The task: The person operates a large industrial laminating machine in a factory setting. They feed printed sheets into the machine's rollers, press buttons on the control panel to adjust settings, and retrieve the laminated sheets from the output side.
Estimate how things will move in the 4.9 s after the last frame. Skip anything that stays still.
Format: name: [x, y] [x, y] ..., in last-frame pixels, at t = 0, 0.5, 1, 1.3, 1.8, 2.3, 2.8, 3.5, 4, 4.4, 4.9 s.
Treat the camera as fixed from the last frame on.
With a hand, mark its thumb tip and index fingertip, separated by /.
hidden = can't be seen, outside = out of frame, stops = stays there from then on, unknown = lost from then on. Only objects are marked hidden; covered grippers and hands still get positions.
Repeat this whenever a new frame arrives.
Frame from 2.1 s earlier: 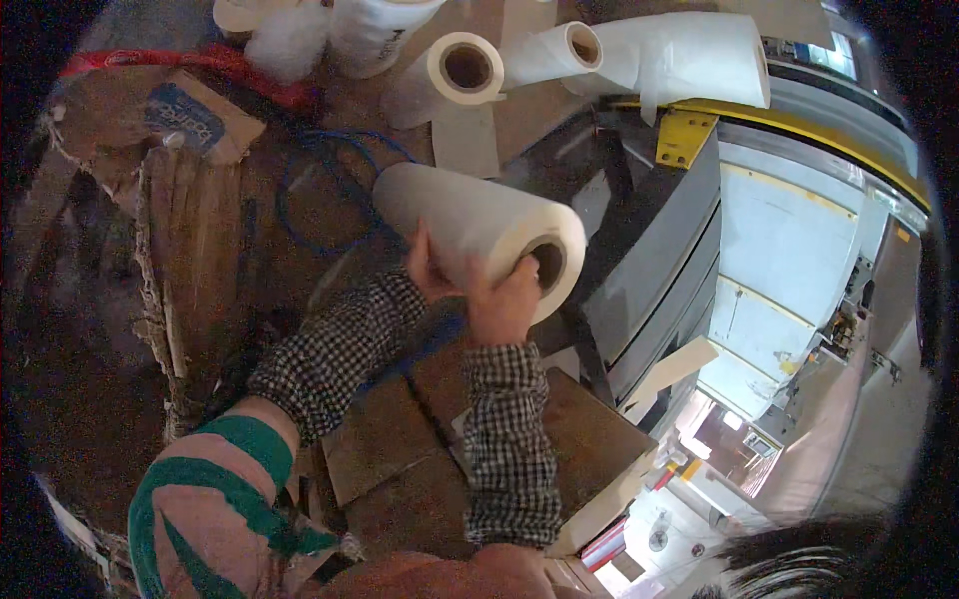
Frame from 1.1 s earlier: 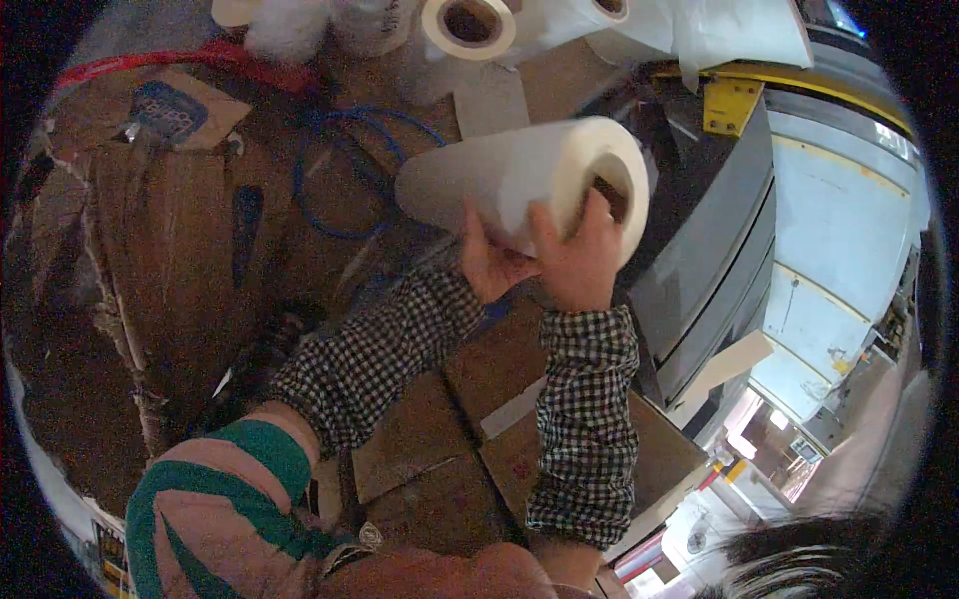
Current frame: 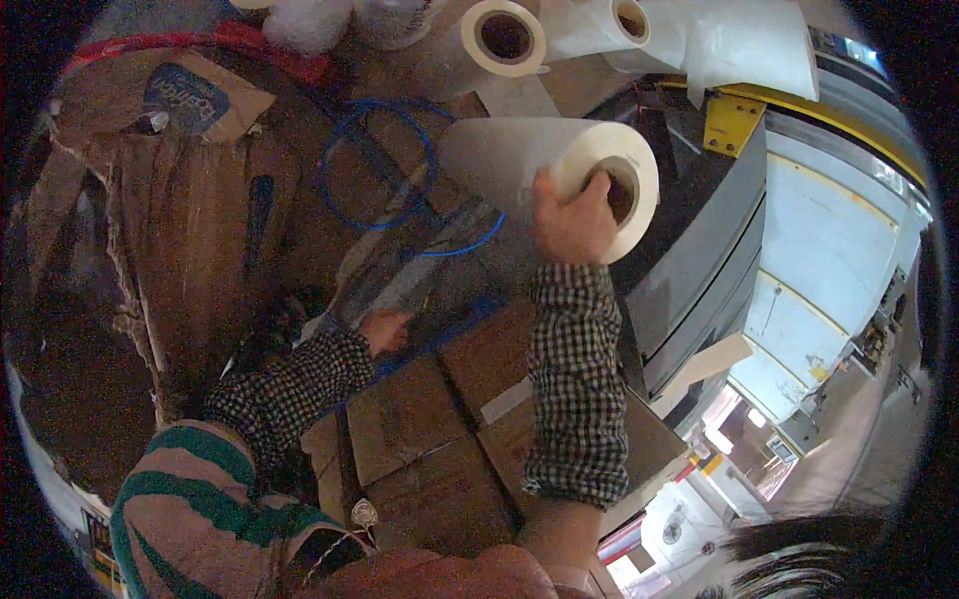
large roll of laminating film: [548, 174] [496, 204] [519, 199] [516, 220] [518, 178] [513, 166] [535, 148] [575, 144] hidden hidden hidden
left hand: [397, 312]/[399, 324] [373, 327]/[370, 334] [434, 310]/[432, 295] [459, 297]/[443, 274] [482, 181]/[500, 195] [518, 152]/[485, 148] [439, 322]/[435, 318] [361, 456]/[350, 449] [291, 518]/[288, 503] [321, 515]/[324, 501] [310, 570]/[313, 562]
right hand: [547, 170]/[603, 176] [450, 298]/[507, 262] [492, 227]/[547, 241] [521, 264]/[556, 260] [514, 240]/[557, 201] [527, 156]/[576, 175] [547, 103]/[610, 130] [315, 446]/[320, 446] [230, 495]/[223, 486] [261, 536]/[259, 527] [231, 505]/[227, 497]

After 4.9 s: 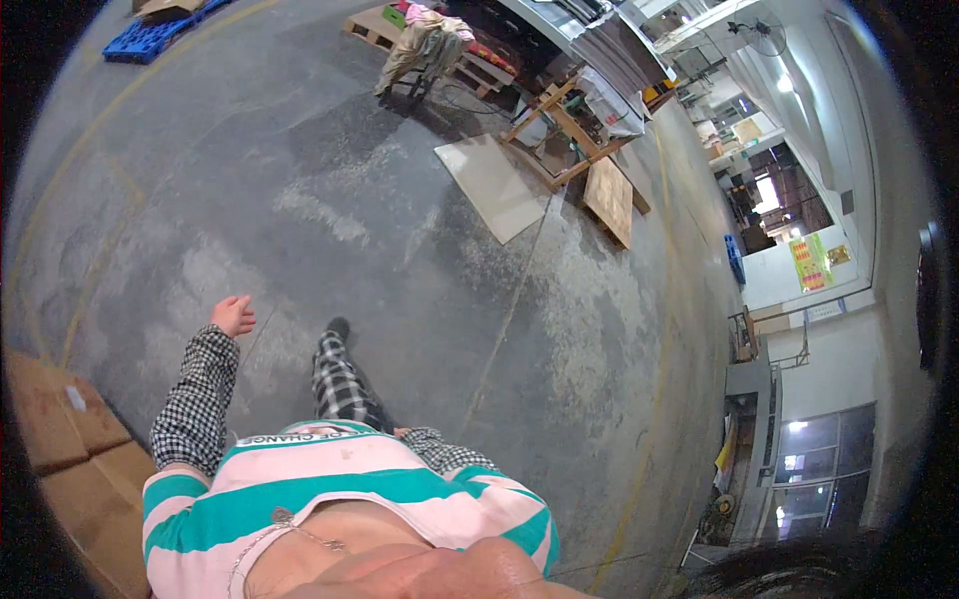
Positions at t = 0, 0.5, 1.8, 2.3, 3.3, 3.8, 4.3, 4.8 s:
left hand: [242, 298]/[240, 301] [226, 238]/[223, 256] [485, 21]/[482, 25] [537, 35]/[532, 38] outside outside stops
right hand: [394, 429]/[399, 429] [402, 180]/[399, 187] [591, 88]/[589, 91] [630, 27]/[641, 24] outside outside stops

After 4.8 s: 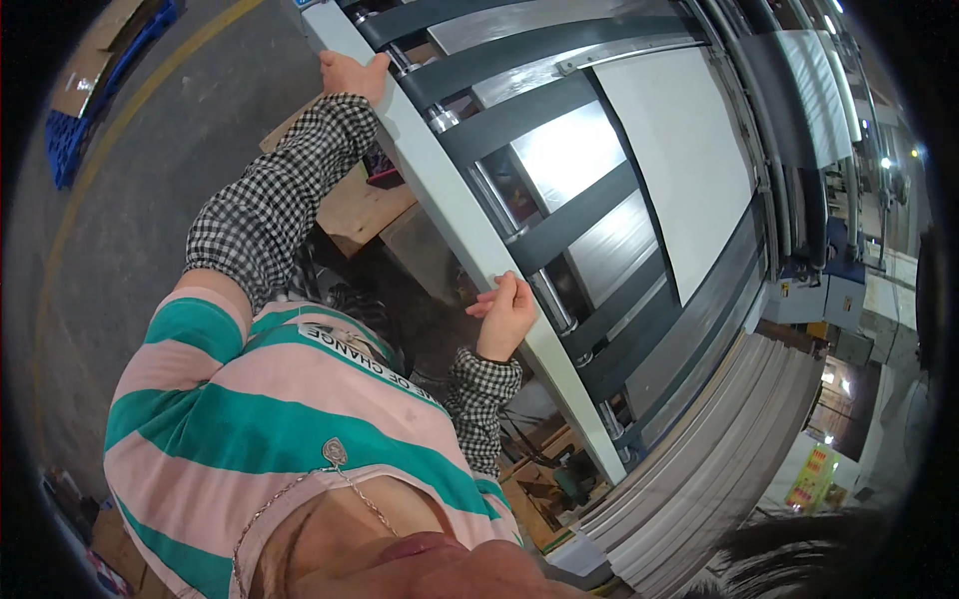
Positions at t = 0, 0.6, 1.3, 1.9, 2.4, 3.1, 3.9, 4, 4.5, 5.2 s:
left hand: [386, 58]/[324, 56] [384, 58]/[323, 56] outside outside outside outside outside outside outside outside
right hand: [515, 274]/[497, 280] [516, 274]/[498, 281] [527, 309]/[509, 309] [529, 350]/[512, 348] [630, 265]/[615, 267] outside outside outside outside outside

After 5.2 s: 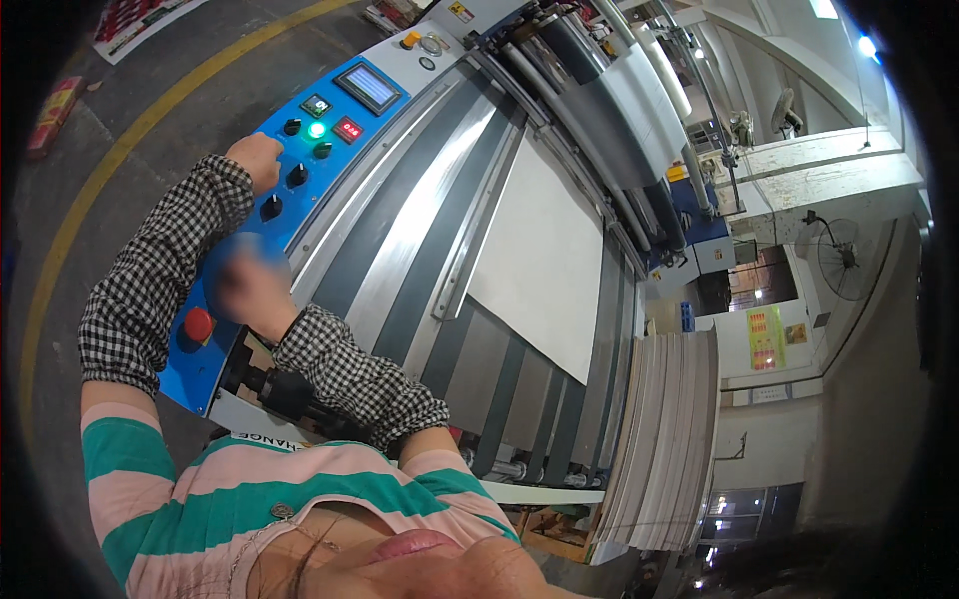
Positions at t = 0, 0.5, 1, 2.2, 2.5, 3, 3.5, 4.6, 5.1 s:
left hand: [272, 165]/[271, 158] [260, 165]/[269, 157] [261, 161]/[263, 156] [259, 163]/[259, 156] [257, 166]/[262, 151] [261, 171]/[261, 157] [260, 170]/[262, 157] [256, 165]/[261, 157] [253, 159]/[259, 150]
right hand: [224, 294]/[226, 269] [276, 219]/[276, 198] [282, 218]/[291, 210] [334, 335]/[333, 330] [203, 291]/[227, 273] [207, 287]/[222, 269] [209, 287]/[225, 265] [202, 286]/[222, 270] [300, 286]/[299, 276]

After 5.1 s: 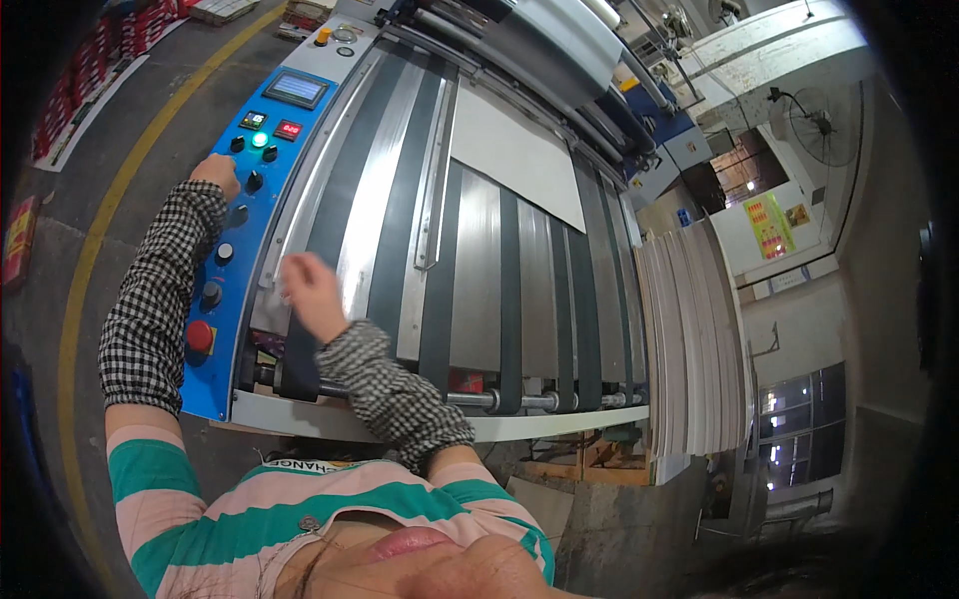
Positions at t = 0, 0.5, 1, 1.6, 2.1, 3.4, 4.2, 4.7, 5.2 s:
white sheet with green printed design: hidden hidden hidden hidden hidden hidden hidden [748, 344] [741, 362]
left hand: [221, 180]/[225, 172] [200, 182]/[201, 177] [174, 191]/[169, 188] [175, 189]/[172, 187] [179, 193]/[174, 191] [167, 201]/[162, 191] [183, 194]/[176, 181] [322, 280]/[320, 261] [349, 311]/[338, 294]
right hand: [291, 266]/[289, 260] [488, 285]/[465, 281] [511, 277]/[489, 263] [454, 248]/[433, 237] [499, 193]/[479, 188] [456, 133]/[444, 129] [507, 194]/[487, 193] [729, 381]/[739, 382] [736, 409]/[750, 410]

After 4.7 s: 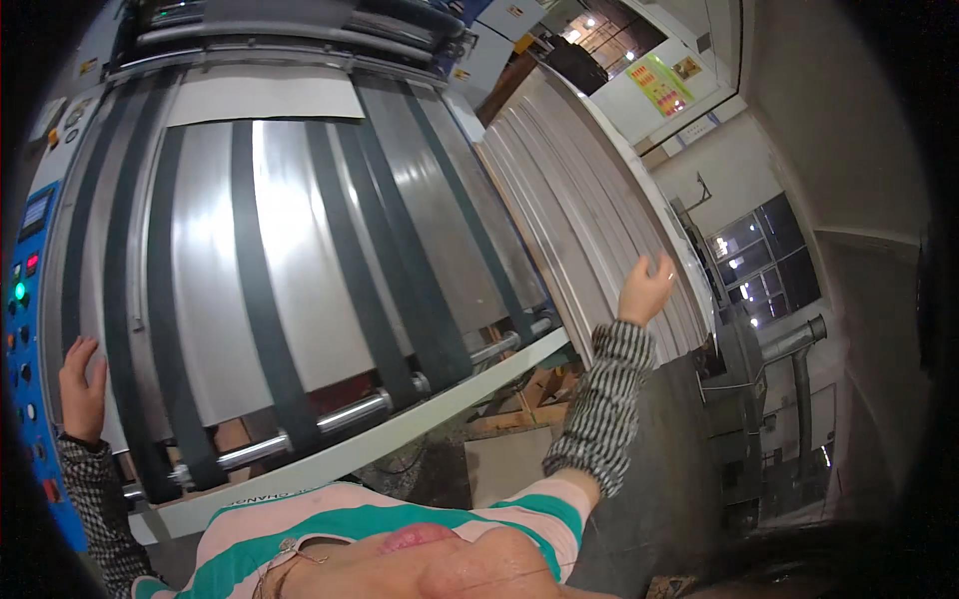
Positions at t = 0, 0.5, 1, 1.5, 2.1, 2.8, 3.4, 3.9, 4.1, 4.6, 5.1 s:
white sheet with green printed design: [653, 202] [660, 227] [661, 224] [555, 281] [335, 278] [299, 276] [291, 268] [285, 261] [285, 265] [287, 273] hidden
left hand: [93, 366]/[87, 348] [135, 378]/[124, 365] [206, 354]/[196, 340] [426, 365]/[396, 349] [230, 426]/[233, 417] [194, 441]/[173, 395] [210, 451]/[189, 403] [235, 521]/[197, 504] [234, 527]/[200, 516] [245, 528]/[219, 520] [252, 533]/[231, 526]
right hand: [642, 262]/[660, 258] [676, 286]/[695, 282] [675, 283]/[680, 283] [436, 278]/[440, 283] [334, 297]/[343, 285] [319, 299]/[333, 267] [319, 296]/[332, 266] [307, 294]/[322, 260] unknown

